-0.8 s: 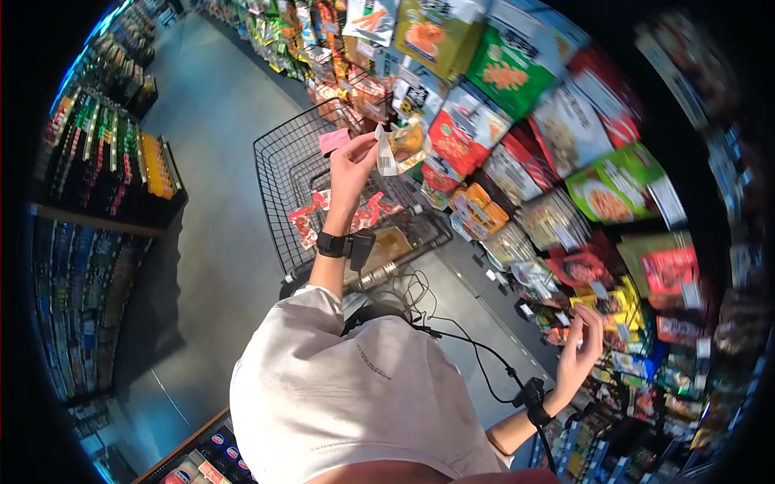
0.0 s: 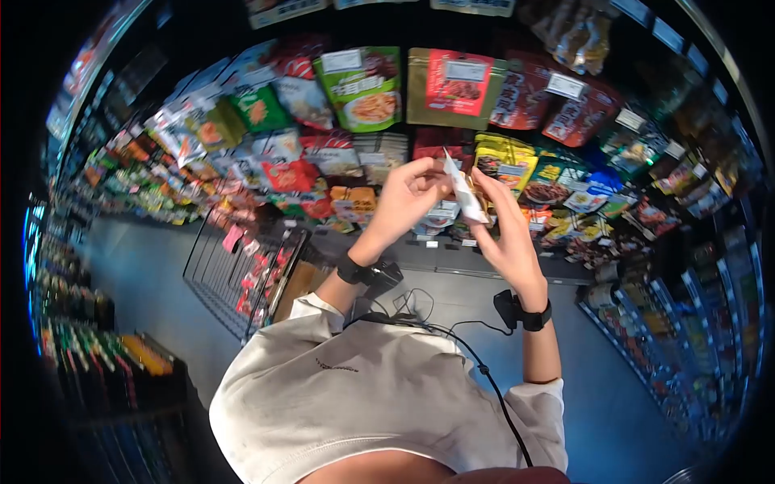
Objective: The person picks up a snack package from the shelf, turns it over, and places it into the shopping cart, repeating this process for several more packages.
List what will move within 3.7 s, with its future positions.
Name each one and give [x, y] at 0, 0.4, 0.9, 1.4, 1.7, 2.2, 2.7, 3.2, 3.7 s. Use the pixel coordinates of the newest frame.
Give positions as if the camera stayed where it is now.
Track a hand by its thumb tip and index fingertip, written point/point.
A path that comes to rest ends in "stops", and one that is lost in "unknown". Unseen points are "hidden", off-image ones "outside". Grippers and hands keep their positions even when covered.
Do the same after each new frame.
small white and orange snack packet: [466, 191] [510, 157] [603, 121] [626, 67] [611, 42] [608, 41] [602, 44] stops
left hand: [451, 183]/[453, 172] [503, 121]/[505, 119] [603, 93]/[604, 83] [639, 21]/outside [637, 20]/outside [634, 22]/outside [616, 32]/outside [453, 82]/[464, 78] [400, 142]/[405, 144]
right hand: [470, 224]/[477, 174] [513, 147]/[552, 117] [589, 133]/[622, 98] [624, 78]/[641, 47] [610, 46]/[627, 20] [602, 39]/[622, 16] [590, 33]/[609, 9] [579, 125]/[598, 92] [594, 214]/[599, 198]

